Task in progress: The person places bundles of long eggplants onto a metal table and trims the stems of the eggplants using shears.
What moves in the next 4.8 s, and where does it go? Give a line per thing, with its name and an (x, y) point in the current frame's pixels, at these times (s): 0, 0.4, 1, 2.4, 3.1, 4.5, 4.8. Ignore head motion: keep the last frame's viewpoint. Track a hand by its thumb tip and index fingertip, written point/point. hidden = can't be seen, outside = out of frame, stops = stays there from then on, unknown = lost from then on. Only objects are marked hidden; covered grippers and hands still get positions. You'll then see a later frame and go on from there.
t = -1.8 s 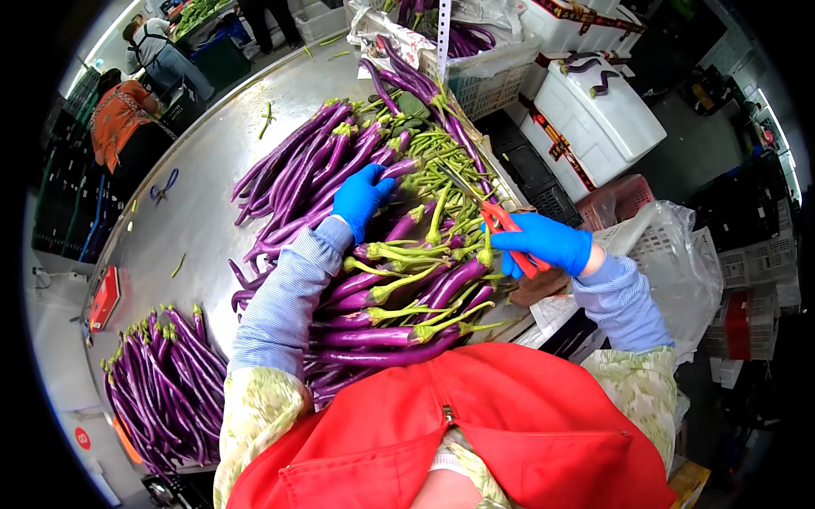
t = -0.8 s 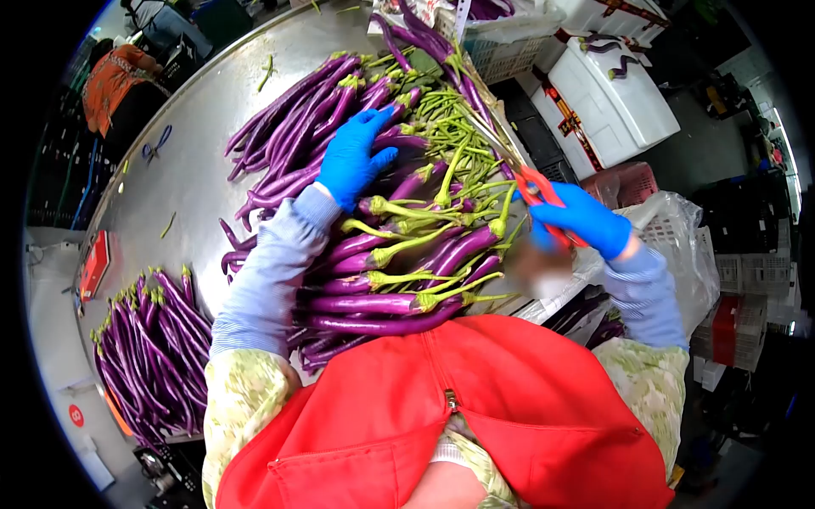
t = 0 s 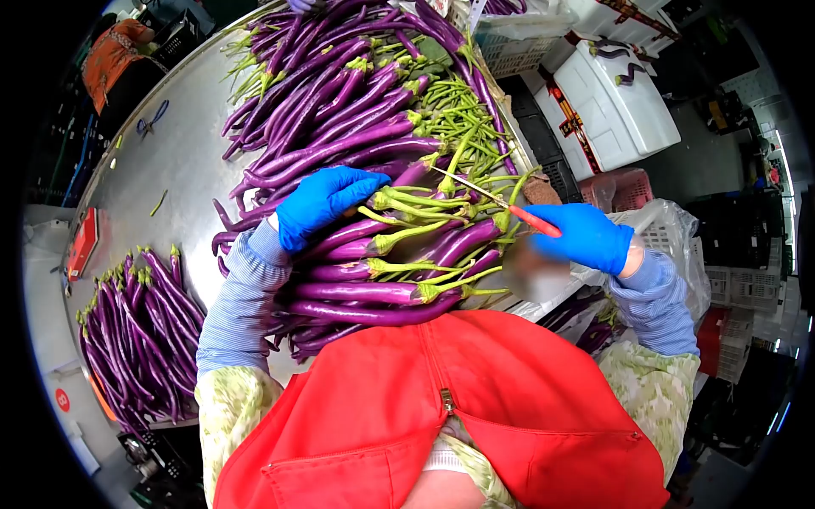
red-handled shears: (512, 209) (532, 177) (464, 203) (473, 266) (496, 257) (493, 193) (491, 203)
long curved purple eggplant: (318, 207) (299, 178) (304, 152) (287, 170) (287, 170) hidden hidden
long purple eggplant: (312, 223) (312, 223) (312, 223) (277, 231) (292, 246) (318, 147) (318, 144)
left hand: (376, 186)/(386, 182) (343, 168)/(350, 166) (343, 144)/(331, 120) (332, 229)/(340, 200) (359, 263)/(383, 211) (411, 133)/(410, 136) (412, 125)/(414, 129)
right hand: (539, 241)/(528, 222) (539, 220)/(519, 194) (480, 257)/(472, 278) (480, 318)/(467, 331) (501, 309)/(481, 316) (498, 235)/(497, 213) (498, 242)/(492, 206)

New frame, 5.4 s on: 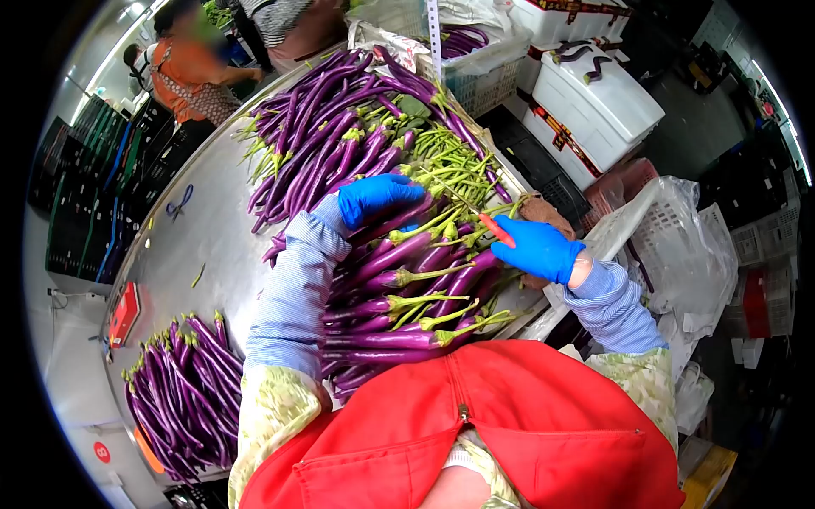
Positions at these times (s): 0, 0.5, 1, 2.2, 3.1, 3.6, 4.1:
red-handled shears: (483, 218) (498, 209) (494, 228) (486, 249) (447, 243) (442, 243) (438, 244)
long purple eggplant: (337, 214) (317, 188) (299, 237) (299, 237) (299, 237) hidden hidden
long purple eggplant: hidden (341, 256) (341, 272) (343, 253) (329, 263) (320, 260) (319, 260)
left hand: (422, 193)/(428, 199) (375, 160)/(374, 167) (388, 248)/(384, 241) (384, 242)/(383, 228) (370, 251)/(371, 240) (356, 248)/(364, 244) (350, 247)/(360, 241)
right hand: (496, 248)/(496, 232) (500, 241)/(495, 244) (501, 265)/(490, 250) (498, 289)/(486, 255) (463, 274)/(477, 269) (459, 269)/(467, 273) (454, 266)/(470, 277)

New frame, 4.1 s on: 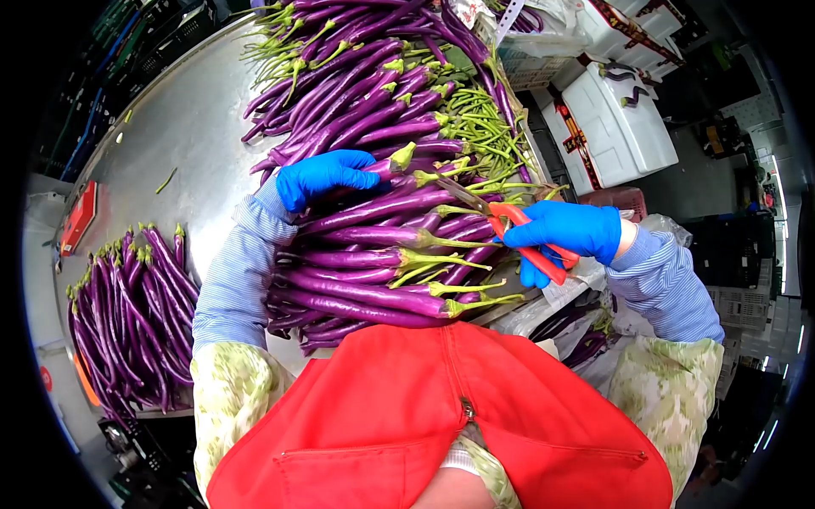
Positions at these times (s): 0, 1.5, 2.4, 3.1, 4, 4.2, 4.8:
red-handled shears: (490, 210) (521, 222) (521, 265) (514, 247) (553, 233) (533, 239) (532, 204)
long purple eggplant: (334, 188) (326, 169) stops
long purple eggplant: hidden (373, 215) (374, 223) (378, 225) (401, 176) (396, 186) (392, 192)
left hand: (377, 183)/(386, 180) (431, 175)/(432, 155) (431, 223)/(432, 201) (434, 206)/(426, 188) (467, 175)/(471, 164) (445, 182)/(452, 172) (433, 199)/(444, 182)
right hand: (506, 239)/(510, 254) (528, 259)/(527, 263) (541, 301)/(530, 300) (529, 284)/(522, 285) (565, 271)/(550, 276) (549, 275)/(539, 282) (553, 237)/(572, 244)

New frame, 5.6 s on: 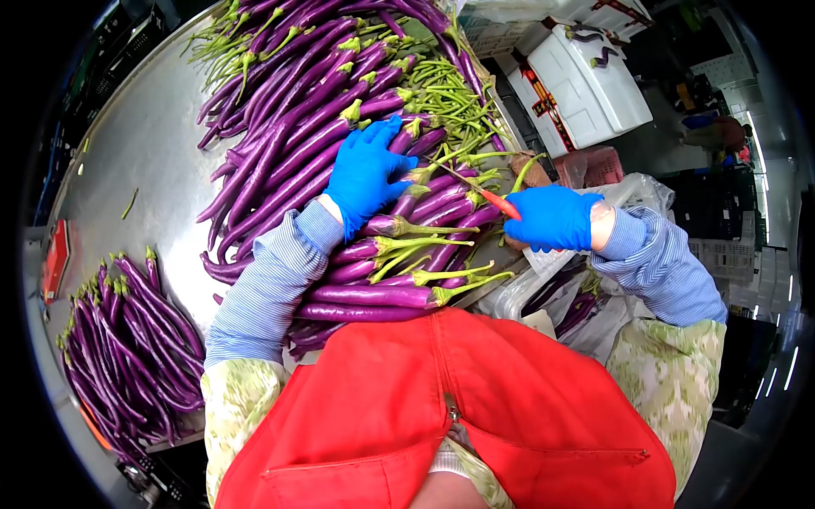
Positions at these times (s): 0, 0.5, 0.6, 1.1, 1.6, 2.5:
red-handled shears: (486, 195) (531, 178) (541, 186) (526, 199) (537, 249) (525, 259)
left hand: (405, 181)/(413, 161) (368, 191)/(373, 149) (378, 229)/(378, 173) (378, 224)/(365, 176) (377, 254)/(391, 227) (381, 243)/(374, 183)
right hand: (509, 231)/(513, 226) (531, 210)/(506, 205) (537, 218)/(508, 204) (521, 238)/(498, 211) (515, 288)/(510, 252) (510, 309)/(501, 268)

